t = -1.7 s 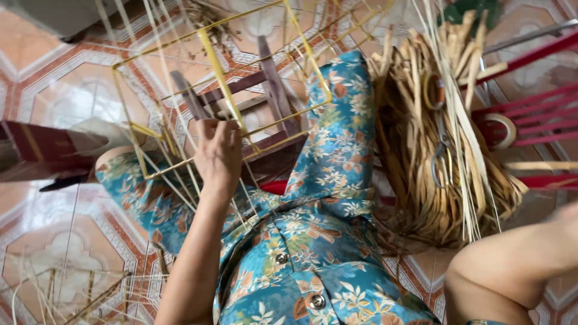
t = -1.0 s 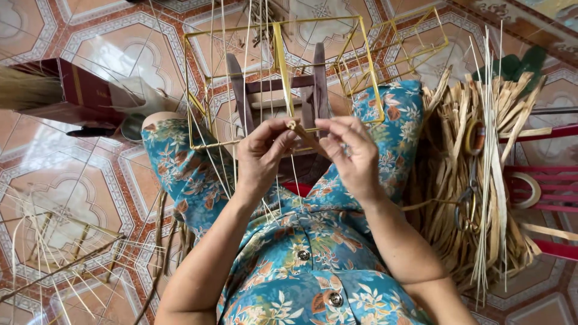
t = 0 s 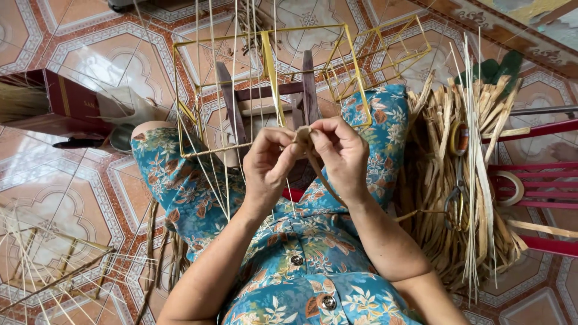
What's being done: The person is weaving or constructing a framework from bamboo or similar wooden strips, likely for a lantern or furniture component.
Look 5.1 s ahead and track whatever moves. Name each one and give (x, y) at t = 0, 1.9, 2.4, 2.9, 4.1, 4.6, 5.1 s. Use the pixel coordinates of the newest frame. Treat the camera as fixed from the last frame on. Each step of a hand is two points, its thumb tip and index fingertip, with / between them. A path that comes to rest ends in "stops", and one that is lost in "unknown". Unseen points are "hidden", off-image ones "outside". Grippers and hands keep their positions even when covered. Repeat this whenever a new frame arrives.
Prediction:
dried fiber strip: (312, 161) (205, 153) (337, 133) (309, 130) (289, 130) (306, 132) (300, 131)
thin pale fiber offcut: hidden (527, 261) (507, 226) stops
left hand: (298, 146)/(293, 145) (92, 108)/(106, 116) (283, 121)/(281, 108) (275, 128)/(276, 121) (283, 135)/(278, 131) (277, 130)/(279, 133) (271, 137)/(272, 136)
right hand: (317, 133)/(314, 130) (535, 158)/(517, 143) (323, 150)/(312, 154) (290, 143)/(289, 149) (298, 124)/(296, 127) (328, 123)/(325, 120) (320, 123)/(319, 121)

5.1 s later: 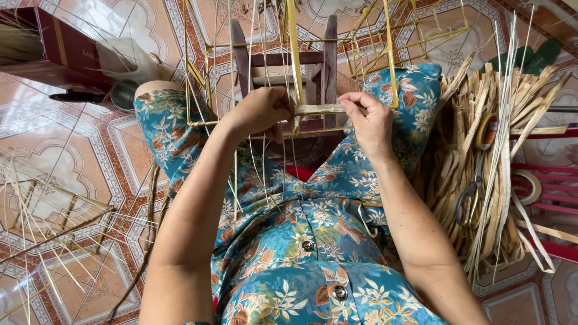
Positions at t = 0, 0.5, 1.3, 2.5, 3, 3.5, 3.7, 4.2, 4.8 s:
dried fiber strip: (321, 109) (316, 112) (311, 113) (320, 76) (323, 96) (323, 112) (324, 113) (317, 133) (356, 146)
left hand: (289, 113)/(290, 112) (296, 110)/(293, 112) (299, 108)/(294, 117) (295, 101)/(295, 108) (297, 112)/(293, 107) (299, 118)/(296, 110) (301, 119)/(297, 117) (298, 109)/(296, 107) (282, 102)/(270, 78)
right hand: (343, 102)/(342, 100) (331, 107)/(337, 100) (305, 116)/(310, 101) (307, 109)/(310, 105) (323, 115)/(321, 109) (305, 138)/(301, 128) (314, 139)/(309, 136) (329, 138)/(326, 146) (402, 166)/(387, 170)

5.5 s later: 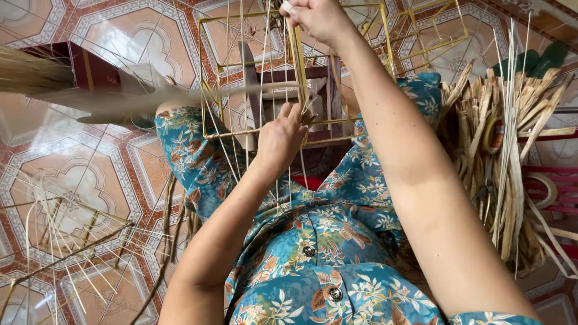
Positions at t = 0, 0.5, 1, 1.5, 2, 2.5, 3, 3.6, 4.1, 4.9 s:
dried fiber strip: (296, 59) (328, 66) (302, 87) (303, 90) (313, 129) (320, 139) (369, 152) (342, 91) (355, 81) (365, 108)
left hand: (304, 129)/(299, 109) (308, 121)/(294, 130) (310, 123)/(304, 132) (306, 111)/(302, 123) (302, 118)/(300, 125) (300, 127)/(303, 114) (303, 132)/(308, 115) (315, 112)/(306, 109) (298, 135)/(298, 114) (316, 123)/(313, 120)
right hand: (292, 5)/(289, 9) (334, 121)/(328, 123) (311, 145)/(307, 137) (322, 147)/(323, 133) (322, 143)/(321, 139) (336, 156)/(338, 161) (416, 169)/(396, 172) (334, 132)/(329, 125) (316, 133)/(311, 129) (383, 111)/(356, 114)

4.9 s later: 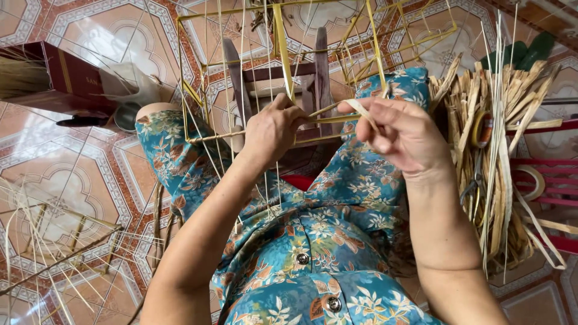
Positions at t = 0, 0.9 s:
dried fiber strip: (354, 106) (346, 42)
right hand: (372, 109)/(346, 112) (328, 151)/(323, 142)

